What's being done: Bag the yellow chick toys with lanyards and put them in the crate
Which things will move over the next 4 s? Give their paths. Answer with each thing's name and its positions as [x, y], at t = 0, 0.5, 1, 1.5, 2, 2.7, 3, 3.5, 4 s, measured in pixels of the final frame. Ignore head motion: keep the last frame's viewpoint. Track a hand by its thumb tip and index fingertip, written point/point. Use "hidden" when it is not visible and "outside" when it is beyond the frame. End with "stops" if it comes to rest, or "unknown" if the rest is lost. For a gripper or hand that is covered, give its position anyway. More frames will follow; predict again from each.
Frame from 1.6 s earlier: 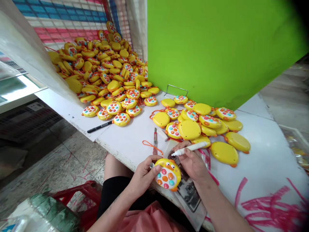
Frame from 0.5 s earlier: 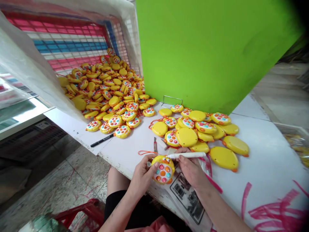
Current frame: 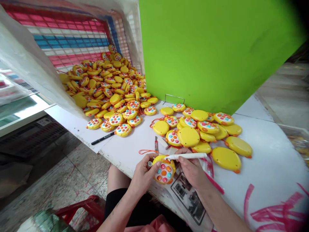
yellow chick toy with lanyard: [164, 170] [163, 170] [164, 170] [163, 170] [168, 162] [162, 157] stops
white marker: [187, 156] [188, 155] [188, 156] [189, 155] [187, 155] [192, 152] [147, 137] [134, 141] [134, 141]
left hand: [161, 162]/[160, 157] [160, 162]/[159, 157] [161, 162]/[160, 157] [160, 160]/[159, 156] [162, 161]/[165, 146] [175, 163]/[183, 146] [143, 148]/[143, 138] [195, 206]/[203, 194] [193, 178]/[192, 173]
right hand: [180, 157]/[178, 156] [182, 156]/[180, 154] [180, 157]/[177, 155] [184, 155]/[182, 152] [182, 155]/[180, 153] [184, 154]/[181, 152] [199, 147]/[191, 153] [198, 142]/[195, 142] [185, 143]/[189, 128]

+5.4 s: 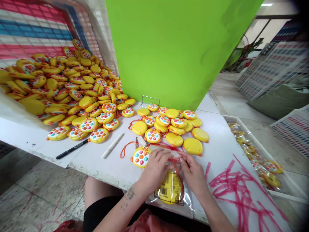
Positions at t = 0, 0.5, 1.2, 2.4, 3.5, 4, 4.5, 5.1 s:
yellow chick toy with lanyard: [170, 188] [171, 185] [173, 183] [171, 177] [185, 176] hidden hidden hidden
yellow chick toy with lanyard: [193, 146] [193, 146] [193, 146] [193, 146] [193, 146] [193, 146] [196, 150] [173, 160]
clear printed plastic bag: [170, 184] [171, 183] [174, 180] [173, 174] [184, 172] hidden hidden hidden
clear printed plastic bag: hidden hidden hidden hidden [171, 189] [169, 180] [170, 178] [170, 183]
left hand: [170, 164]/[173, 159] [163, 162]/[162, 159] [166, 157]/[169, 153] [166, 156]/[164, 159] [172, 161]/[166, 156] [172, 169]/[171, 163] [173, 166]/[174, 157] [171, 164]/[173, 166]
right hand: [181, 159]/[178, 153] [177, 159]/[175, 164] [169, 154]/[164, 148] [198, 154]/[194, 154] [199, 161]/[200, 167] [203, 143]/[207, 137] [204, 152]/[201, 142] [175, 154]/[170, 147]

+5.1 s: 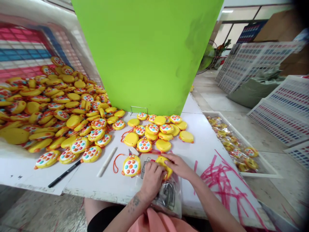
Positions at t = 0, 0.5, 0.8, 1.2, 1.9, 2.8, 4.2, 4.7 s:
yellow chick toy with lanyard: [164, 167] [164, 168] [164, 171] [173, 152] [162, 172] [162, 182] [164, 181] [164, 180]
clear printed plastic bag: [164, 189] [163, 189] [163, 190] [163, 188] [162, 182] [162, 178] [164, 180] [164, 180]
left hand: [163, 171]/[165, 172] [164, 173]/[164, 174] [166, 179]/[165, 179] [163, 173]/[163, 174] [160, 167]/[161, 168] [158, 163]/[157, 166] stops
right hand: [165, 161]/[160, 154] [174, 165]/[171, 165] [167, 164]/[164, 159] [179, 149]/[177, 145] [174, 158]/[171, 157] [173, 156]/[169, 149] [194, 155]/[186, 146] [189, 154]/[188, 146]

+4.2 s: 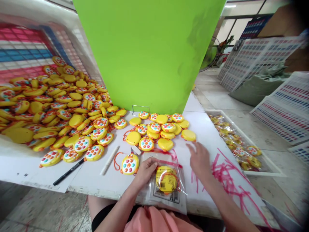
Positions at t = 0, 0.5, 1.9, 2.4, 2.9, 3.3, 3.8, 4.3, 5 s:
yellow chick toy with lanyard: [129, 164] [129, 164] [129, 164] [129, 164] [129, 163] [176, 150] [179, 159] [164, 161] [163, 168]
left hand: [160, 163]/[160, 163] [159, 163]/[160, 163] [157, 163]/[158, 170] [167, 177]/[170, 172] unknown
right hand: [196, 154]/[189, 145] [191, 152]/[190, 145] [180, 159]/[177, 154] [174, 146]/[172, 138] [136, 166]/[127, 156] [177, 151]/[174, 145] [182, 155]/[180, 148] [166, 157]/[163, 153] [171, 160]/[167, 155]

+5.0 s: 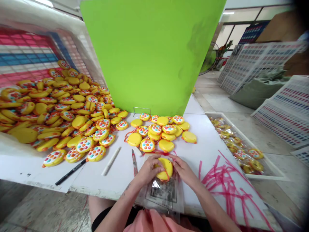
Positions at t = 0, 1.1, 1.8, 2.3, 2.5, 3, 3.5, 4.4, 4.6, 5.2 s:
yellow chick toy with lanyard: [164, 169] [166, 181] [166, 178] [166, 180] [168, 179] [166, 176] [165, 177] [165, 179] [164, 180] [163, 181]
clear printed plastic bag: [163, 186] [167, 181] [166, 175] [166, 178] [167, 177] [165, 175] [165, 176] [164, 178] stops
left hand: [164, 169]/[163, 169] [165, 166]/[166, 167] [161, 160]/[159, 162] [163, 161]/[165, 156] [163, 162]/[168, 158] [158, 159]/[159, 159] [157, 162]/[158, 161] [157, 162]/[158, 158] stops
right hand: [172, 161]/[167, 156] [172, 157]/[173, 150] [180, 153]/[178, 149] [165, 158]/[158, 150] [173, 153]/[168, 149] [204, 162]/[198, 156] [195, 159]/[188, 157] [165, 164]/[152, 153] [165, 167]/[151, 153] [167, 159]/[158, 146]

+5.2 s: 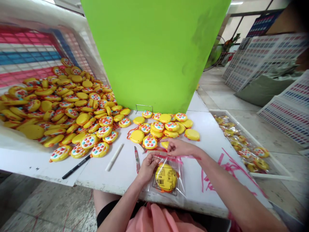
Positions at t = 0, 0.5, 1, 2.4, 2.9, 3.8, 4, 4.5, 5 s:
yellow chick toy with lanyard: [166, 178] [165, 177] [170, 174] [170, 173] [169, 174] [173, 166] [173, 168] [172, 168] [166, 171]
clear printed plastic bag: [166, 177] [166, 176] [169, 174] [170, 174] [169, 174] [172, 167] [172, 168] [171, 168] [168, 172]
left hand: [160, 160]/[159, 155] [159, 159]/[159, 157] [161, 159]/[162, 157] [162, 161]/[153, 164] [161, 161]/[153, 164] [158, 173]/[162, 175] [158, 176]/[162, 178] [157, 178]/[163, 179] [156, 176]/[160, 178]
right hand: [169, 156]/[161, 143] [179, 150]/[176, 148] [182, 160]/[181, 160] [202, 152]/[195, 142] [192, 152]/[189, 149] [192, 171]/[185, 167] [194, 173]/[186, 171] [192, 174]/[186, 169] [175, 181]/[172, 164]

